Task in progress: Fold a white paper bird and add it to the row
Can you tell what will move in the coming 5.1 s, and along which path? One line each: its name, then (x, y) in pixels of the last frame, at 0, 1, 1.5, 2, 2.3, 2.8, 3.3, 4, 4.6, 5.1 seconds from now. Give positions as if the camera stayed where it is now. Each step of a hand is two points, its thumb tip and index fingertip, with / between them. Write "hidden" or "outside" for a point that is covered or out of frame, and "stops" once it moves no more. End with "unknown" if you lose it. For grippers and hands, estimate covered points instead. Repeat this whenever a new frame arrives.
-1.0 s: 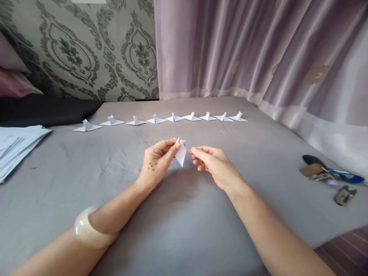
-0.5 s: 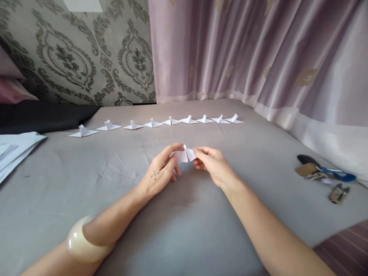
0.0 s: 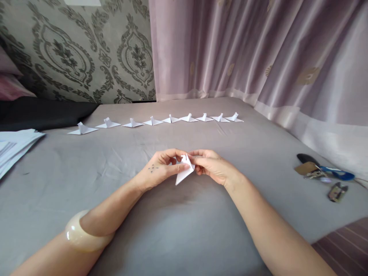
white folded paper bird: (185, 169) (185, 164) (178, 157) (177, 157) (178, 156) (178, 154) (180, 156) (180, 156) stops
left hand: (189, 165)/(190, 159) (192, 161)/(190, 160) (184, 155)/(182, 153) (182, 154)/(181, 153) (183, 151)/(180, 150) (183, 151)/(181, 149) (183, 158)/(187, 155) (185, 157)/(186, 154) (186, 158)/(186, 159) (187, 157)/(187, 158)
right hand: (185, 158)/(186, 158) (193, 150)/(193, 147) (192, 157)/(186, 155) (191, 157)/(185, 155) (190, 157)/(183, 154) (190, 157)/(183, 154) (189, 153)/(186, 159) (186, 152)/(184, 157) (186, 154)/(190, 160) (189, 153)/(193, 159)

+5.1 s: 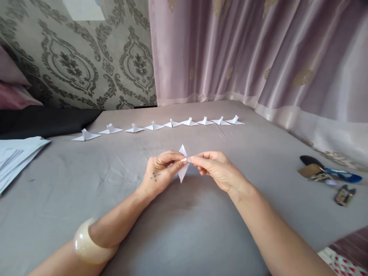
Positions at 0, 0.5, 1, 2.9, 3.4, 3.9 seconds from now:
white folded paper bird: (183, 163) (183, 164) (183, 162) (220, 127) (146, 143) (147, 145)
left hand: (189, 162)/(189, 163) (189, 161)/(187, 161) (188, 159)/(185, 159) (191, 160)/(192, 161) (149, 146)/(156, 141) (139, 160)/(147, 156)
right hand: (190, 158)/(195, 164) (189, 157)/(192, 162) (190, 154)/(192, 161) (221, 129)/(221, 134) (157, 146)/(156, 151) (152, 146)/(154, 151)

